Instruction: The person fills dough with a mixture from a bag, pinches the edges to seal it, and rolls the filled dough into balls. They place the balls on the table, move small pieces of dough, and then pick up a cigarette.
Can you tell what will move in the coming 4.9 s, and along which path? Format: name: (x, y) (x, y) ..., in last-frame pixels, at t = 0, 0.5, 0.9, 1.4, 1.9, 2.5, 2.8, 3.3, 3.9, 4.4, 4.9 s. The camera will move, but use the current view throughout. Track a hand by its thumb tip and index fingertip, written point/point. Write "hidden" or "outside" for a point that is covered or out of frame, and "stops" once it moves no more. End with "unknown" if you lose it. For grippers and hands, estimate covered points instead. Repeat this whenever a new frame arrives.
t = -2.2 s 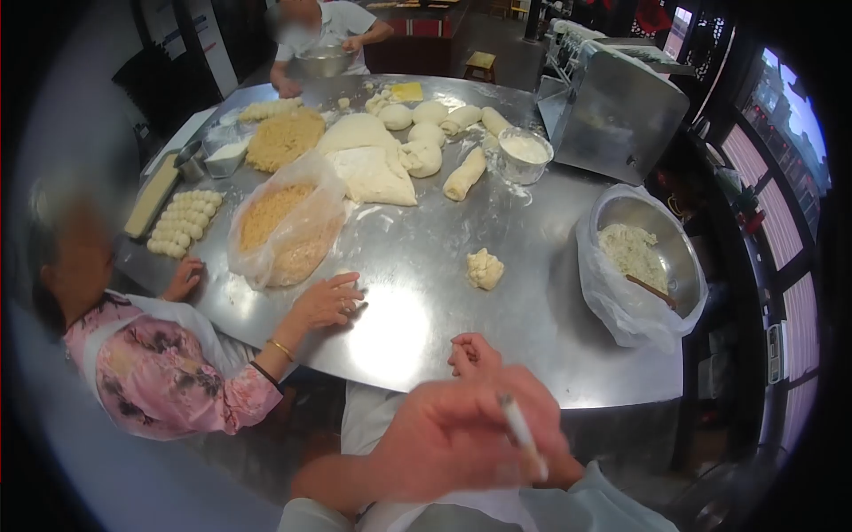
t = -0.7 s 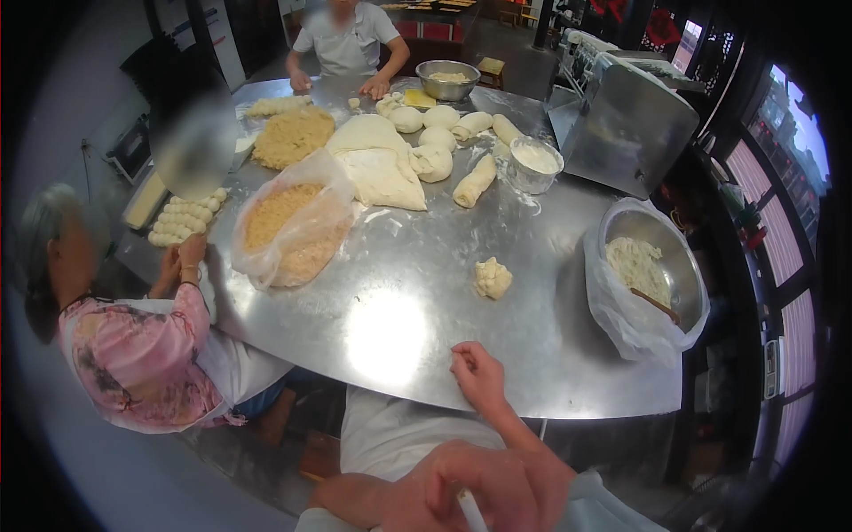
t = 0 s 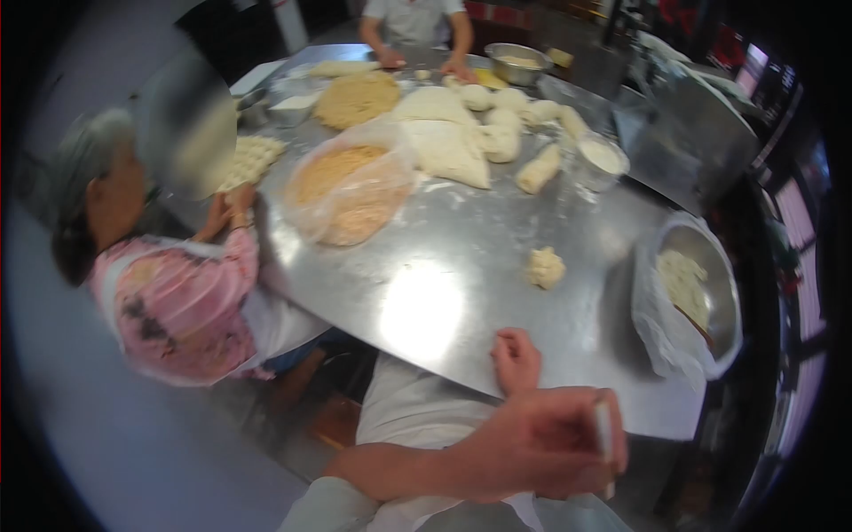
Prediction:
white cigarette: (604, 439) (507, 333) (487, 329) (495, 342) (496, 340) (485, 346) (475, 343) (411, 293) (447, 296) (449, 319) (454, 319)
rough yellowish dough lump: (545, 267) (545, 267) (545, 267) (545, 267) (545, 267) (545, 267) (545, 267) (545, 263) (592, 282) stops
tiny dough piece: hidden hidden hidden hidden hidden (391, 298) (391, 298) (391, 298) (391, 298) (391, 298) (447, 258)
small dough piece: hidden hidden hidden hidden hidden (483, 297) (483, 297) (483, 297) (483, 297) (496, 285) (521, 279)
left hand: (596, 481)/(600, 463) (519, 347)/(515, 349) (493, 340)/(487, 340) (496, 354)/(489, 349) (498, 353)/(491, 346) (489, 355)/(484, 351) (478, 350)/(474, 346) (422, 298)/(420, 293) (458, 303)/(459, 300) (455, 324)/(453, 322) (462, 323)/(456, 323)
right hand: (498, 340)/(499, 335) (489, 358)/(492, 350) (461, 435)/(459, 428) (457, 451)/(448, 442) (453, 449)/(444, 443) (453, 445)/(449, 435) (486, 394)/(477, 385) (535, 268)/(560, 250) (567, 296)/(590, 277) (493, 292)/(500, 272) (475, 285)/(473, 266)

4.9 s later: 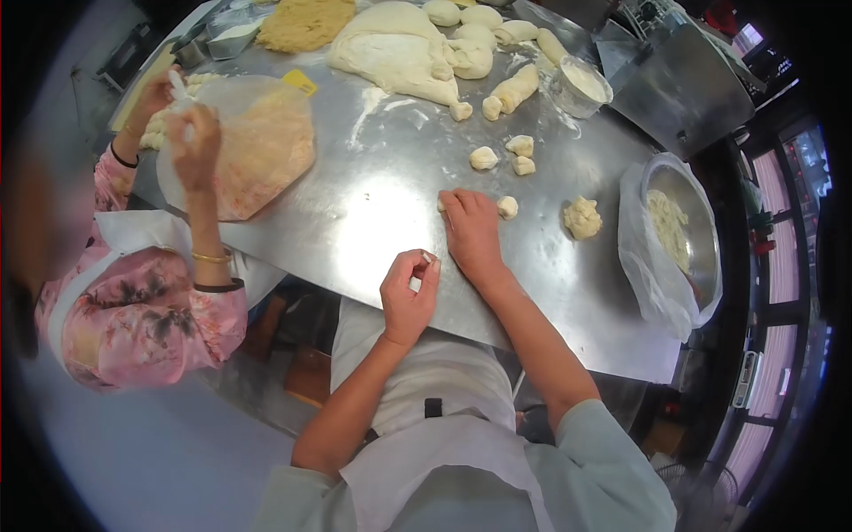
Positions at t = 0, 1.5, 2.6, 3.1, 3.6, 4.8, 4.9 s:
white cigarette: (427, 258) (437, 261) (433, 277) (437, 272) (441, 265) stops
small dough piece: (461, 110) (461, 110) (461, 110) (461, 110) (472, 119) (475, 136) (475, 136)
small dough piece: (491, 108) (491, 108) hidden (504, 139) hidden (493, 140) (493, 140)
right hand: (448, 216)/(446, 194) (494, 213)/(500, 203) (429, 90)/(433, 54) (501, 136)/(502, 132) (490, 123)/(485, 115) (486, 207)/(519, 181) (485, 229)/(514, 201)

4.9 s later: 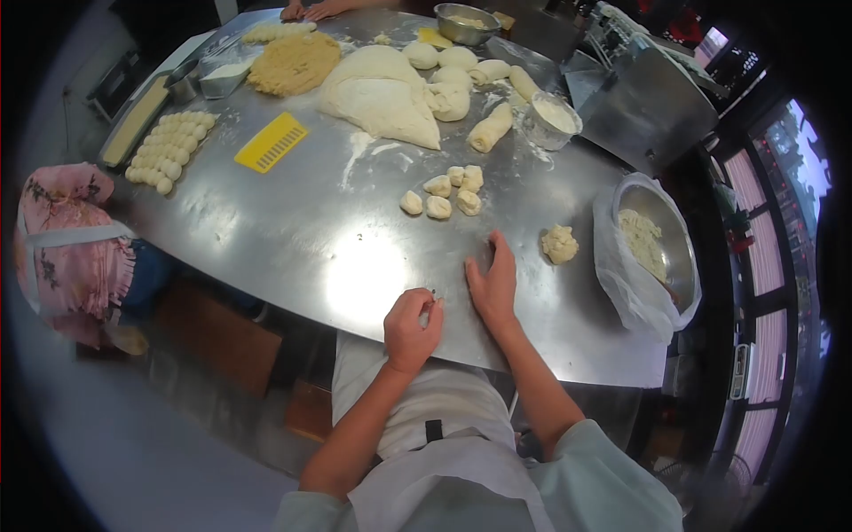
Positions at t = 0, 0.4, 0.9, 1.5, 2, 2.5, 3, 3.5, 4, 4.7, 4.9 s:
white cigarette: (433, 295) (431, 297) (437, 299) (436, 299) (433, 297) (431, 298) (430, 290) (486, 293) (459, 300) (462, 296) (479, 298)
rough yellowish dough lump: (559, 243) (559, 243) (559, 243) (553, 221) (564, 218) (562, 227) stops
left hand: (437, 302)/(431, 301) (438, 304)/(431, 305) (439, 304)/(433, 305) (440, 304)/(435, 304) (438, 304)/(431, 306) (438, 307)/(429, 305) (443, 300)/(436, 302) (495, 311)/(496, 304) (469, 319)/(468, 310) (471, 312)/(471, 304) (486, 315)/(485, 307)
right hand: (471, 261)/(497, 233) (464, 298)/(477, 268) (574, 244)/(588, 245) (549, 217)/(558, 208) (556, 216)/(578, 206) (494, 335)/(497, 320) (451, 432)/(443, 422) (449, 434)/(443, 422) (462, 443)/(460, 437) (450, 448)/(459, 438) (441, 454)/(457, 445)

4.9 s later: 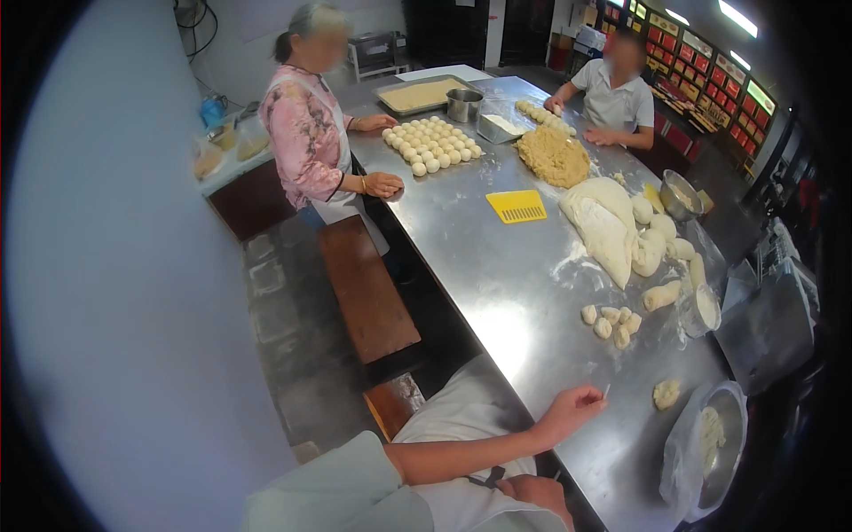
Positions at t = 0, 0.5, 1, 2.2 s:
right hand: (500, 483)/(509, 487) (512, 489)/(513, 479) (515, 492)/(518, 483) (499, 492)/(502, 489)

